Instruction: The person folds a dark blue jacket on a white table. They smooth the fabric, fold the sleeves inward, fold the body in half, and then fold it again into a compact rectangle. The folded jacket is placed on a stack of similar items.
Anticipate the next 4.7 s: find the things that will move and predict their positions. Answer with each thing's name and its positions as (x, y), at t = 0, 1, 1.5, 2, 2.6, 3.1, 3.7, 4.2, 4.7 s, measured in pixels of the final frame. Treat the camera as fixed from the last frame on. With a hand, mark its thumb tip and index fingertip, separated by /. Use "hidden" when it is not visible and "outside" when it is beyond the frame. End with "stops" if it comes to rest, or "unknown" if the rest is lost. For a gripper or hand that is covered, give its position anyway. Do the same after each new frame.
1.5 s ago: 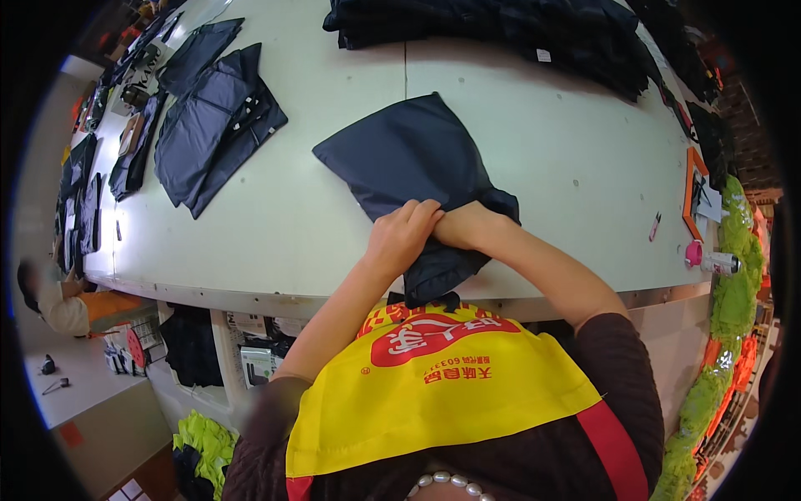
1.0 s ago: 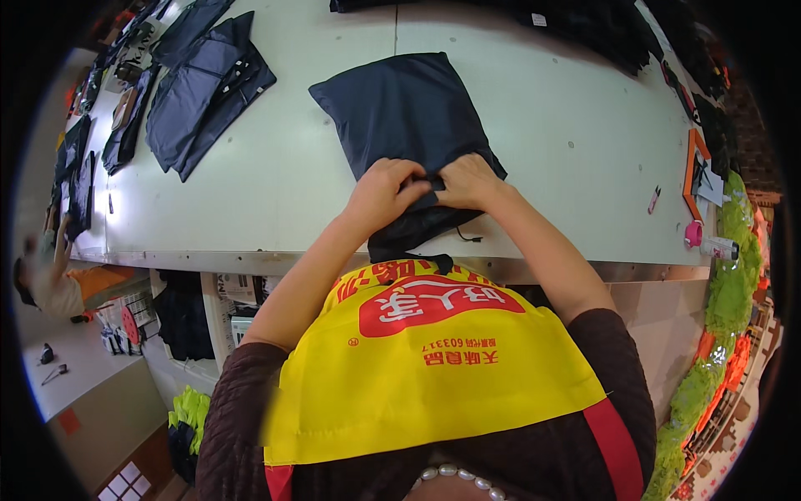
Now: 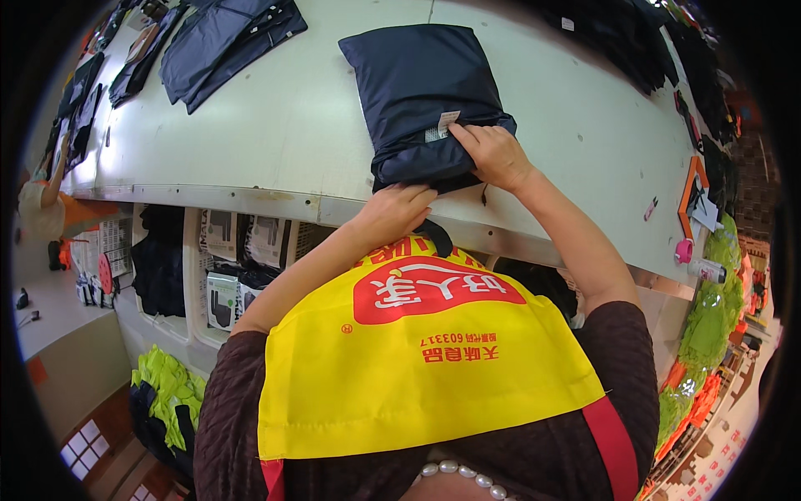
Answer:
dark blue garment pouch with printed front: (425, 106) (418, 99) (412, 91) (408, 90) (409, 91) (401, 102) (405, 115) (405, 106) (412, 115)
left hand: (429, 215)/(432, 198) (427, 184)/(430, 181) (404, 175)/(403, 173) (372, 182)/(362, 174) (365, 176)/(358, 166) (424, 187)/(414, 186) (440, 186)/(438, 173) (452, 179)/(443, 163) (396, 182)/(364, 184)
right hand: (475, 157)/(452, 125) (463, 136)/(459, 111) (420, 140)/(392, 120) (408, 144)/(379, 134) (378, 152)/(375, 147) (434, 150)/(421, 125) (462, 168)/(448, 158) (468, 178)/(458, 160) (441, 167)/(455, 164)

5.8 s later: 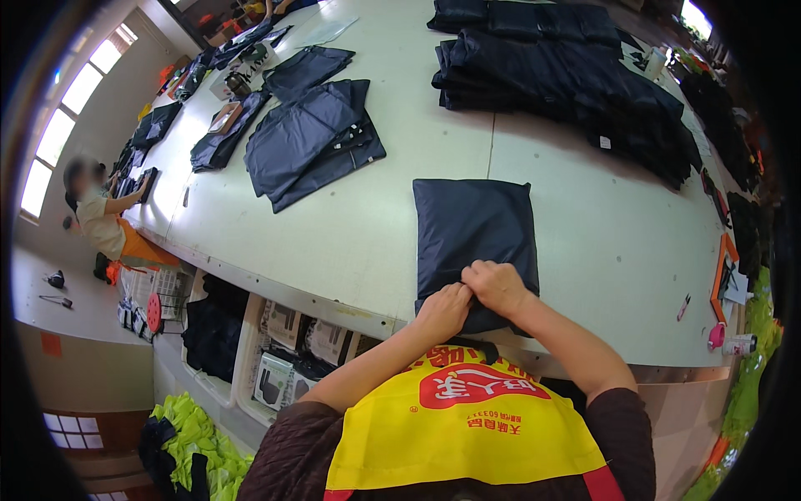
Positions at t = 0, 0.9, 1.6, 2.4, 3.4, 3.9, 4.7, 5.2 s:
dark blue garment pouch with printed front: (476, 248) (493, 265) (500, 276) (509, 280) (509, 283) (506, 275) (450, 295) (285, 390)
left hand: (467, 306)/(467, 298) (483, 311)/(480, 307) (494, 325)/(493, 323) (503, 332)/(502, 328) (462, 290)/(468, 298) (493, 303)/(484, 277) (434, 302)/(386, 280) (270, 409)/(274, 409)
right hand: (475, 280)/(477, 279) (547, 313)/(556, 293) (560, 317)/(562, 317) (556, 321)/(566, 320) (453, 337)/(459, 336) (539, 355)/(541, 322) (513, 322)/(523, 285) (324, 390)/(309, 351)

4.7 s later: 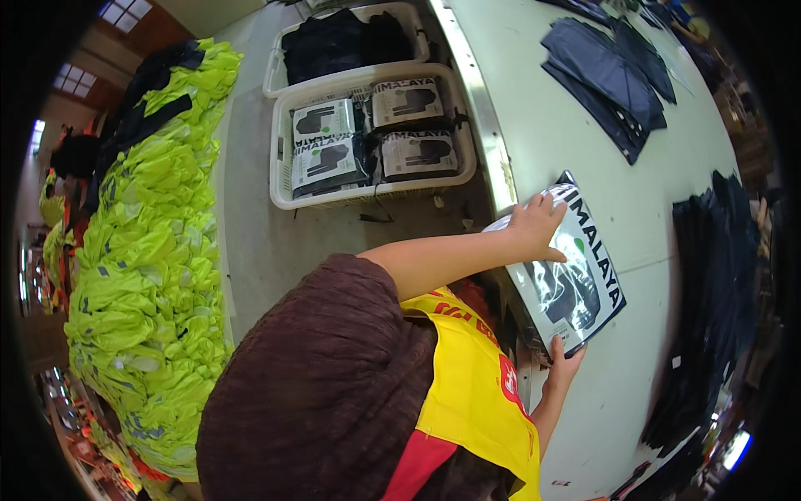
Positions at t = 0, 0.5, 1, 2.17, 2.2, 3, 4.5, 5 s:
dark blue garment pouch with printed front: (563, 269) (377, 135) (324, 151) hidden hidden hidden hidden hidden
dark blue hooded jacket: hidden hidden hidden (390, 411) (390, 411) (416, 457) (434, 282) (509, 461)
left hand: (560, 259)/(559, 203) (336, 128)/(329, 133) (314, 152)/(309, 152) (513, 436)/(543, 444) (512, 438)/(544, 445) (515, 437)/(523, 444) (485, 184)/(483, 204) (476, 226)/(490, 219)
right hand: (556, 337)/(580, 331) (420, 179)/(453, 146) (370, 218)/(382, 214) (396, 399)/(394, 400) (397, 401)/(395, 402) (402, 455)/(396, 455) (470, 325)/(473, 321) outside

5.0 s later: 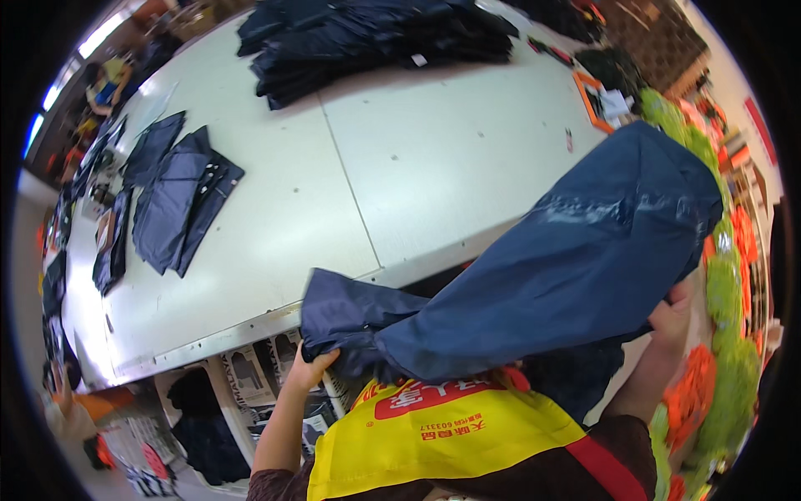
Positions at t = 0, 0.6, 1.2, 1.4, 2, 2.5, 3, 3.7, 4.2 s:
dark blue hooded jacket: (538, 288) (408, 235) (349, 222) (383, 190) (390, 199) (369, 188) (386, 206) (389, 201) (397, 198)
left hand: (333, 351)/(325, 331) (300, 241)/(281, 238) (212, 205)/(208, 209) (273, 217)/(266, 215) (365, 200)/(344, 179) (418, 189)/(395, 152) (340, 211)/(371, 204) (295, 224)/(315, 224) (326, 225)/(321, 213)
right hand: (645, 301)/(643, 260) (461, 165)/(479, 169) (407, 183)/(398, 186) (417, 76)/(405, 62) (450, 156)/(462, 145) (377, 110)/(381, 111) (463, 187)/(460, 181) (407, 229)/(398, 230) (459, 195)/(458, 186)

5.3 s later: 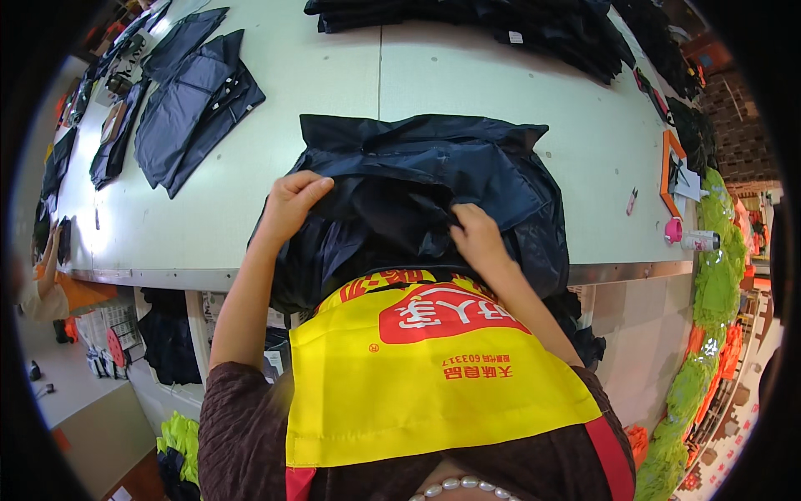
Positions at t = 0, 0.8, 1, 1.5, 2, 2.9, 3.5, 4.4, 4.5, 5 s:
dark blue hooded jacket: (416, 207) (411, 205) (412, 204) (416, 210) (429, 218) (442, 213) (452, 207) (439, 210) (439, 210) (411, 210)
small pink thread snips: (631, 202) (631, 202) (631, 202) (631, 202) (631, 202) (631, 202) (617, 182) (548, 160) (548, 161) (591, 183)
left hand: (327, 179)/(324, 192) (444, 247)/(445, 221) (443, 239)/(443, 224) (470, 269)/(465, 255) (421, 252)/(442, 205) (506, 179)/(513, 147) (506, 176)/(518, 164) (512, 176)/(516, 169) (512, 177)/(517, 170) (375, 121)/(352, 103)
right hand: (451, 227)/(455, 213) (480, 184)/(479, 186) (473, 181)/(479, 182) (494, 183)/(502, 170) (527, 213)/(546, 216) (538, 200)/(552, 208) (610, 187)/(612, 191) (547, 165)/(550, 175) (547, 162)/(549, 173) (576, 184)/(579, 197)

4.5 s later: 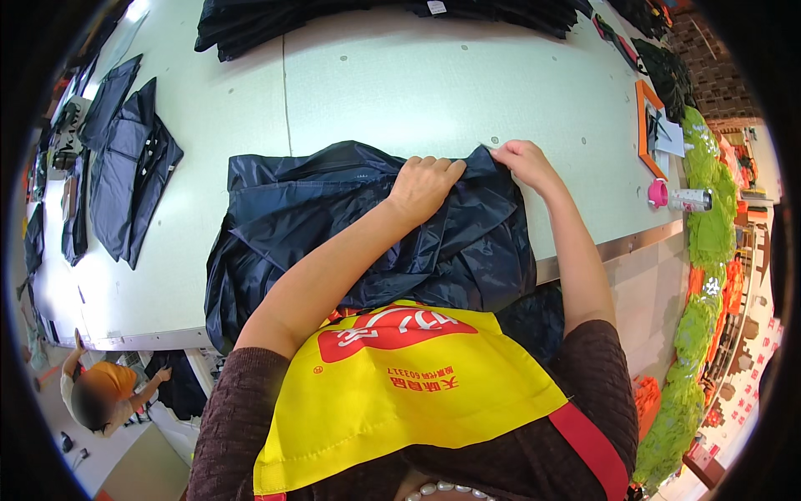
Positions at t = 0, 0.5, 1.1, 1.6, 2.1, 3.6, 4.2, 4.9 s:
dark blue hooded jacket: (373, 235) (343, 244) (335, 229) (322, 234) (313, 243) (350, 234) (368, 292) (317, 221)
small pink thread snips: (493, 150) (551, 167) (455, 122) (234, 178) (225, 190) (530, 184) hidden hidden
left hand: (450, 179)/(455, 170) (282, 158)/(255, 144) (231, 182)/(235, 186) (236, 181)/(242, 187) (234, 182)/(240, 188) (234, 237)/(211, 239) (231, 332)/(221, 314) (180, 186)/(155, 171)
right hand: (494, 149)/(500, 159) (533, 167)/(540, 180) (466, 124)/(461, 139) (252, 174)/(271, 161) (242, 184)/(253, 169) (502, 191)/(530, 195) (549, 269)/(569, 255) (512, 108)/(525, 113)

